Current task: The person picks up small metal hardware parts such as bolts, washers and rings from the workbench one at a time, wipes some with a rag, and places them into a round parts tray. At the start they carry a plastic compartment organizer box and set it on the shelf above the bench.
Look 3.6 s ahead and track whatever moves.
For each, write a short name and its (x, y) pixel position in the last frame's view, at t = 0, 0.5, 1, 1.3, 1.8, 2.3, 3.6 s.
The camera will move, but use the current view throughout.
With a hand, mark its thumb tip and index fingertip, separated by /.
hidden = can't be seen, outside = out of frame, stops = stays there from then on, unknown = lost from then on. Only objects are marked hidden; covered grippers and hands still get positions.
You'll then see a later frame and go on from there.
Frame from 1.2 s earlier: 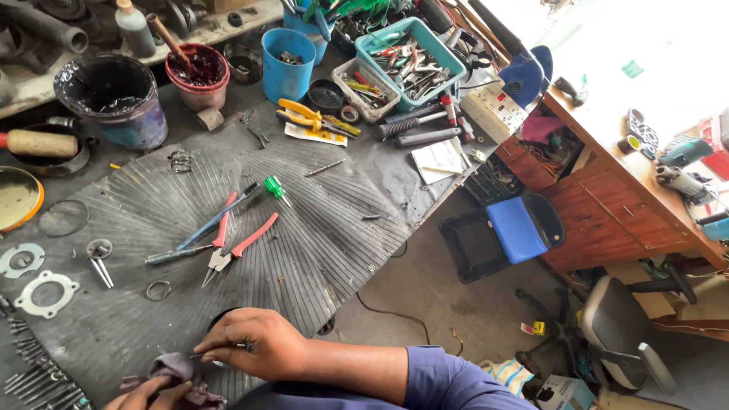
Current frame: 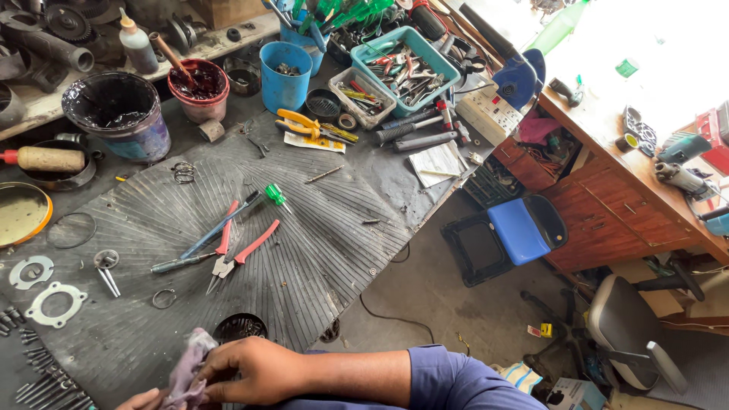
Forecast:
purple-grey rag: (188, 370) (188, 378) (191, 392) (191, 391) (190, 394) (193, 398) hidden
left hand: (195, 382)/(192, 365) (205, 387)/(203, 370) (203, 390)/(203, 371) (193, 390)/(194, 381) (179, 400)/(185, 394) (188, 394)/(183, 407) (188, 375)/(192, 361)
right hand: (207, 401)/(203, 390) (208, 404)/(200, 387) (209, 406)/(201, 390) (212, 403)/(203, 390) outside/(197, 401) outside/(201, 399) (207, 373)/(196, 361)

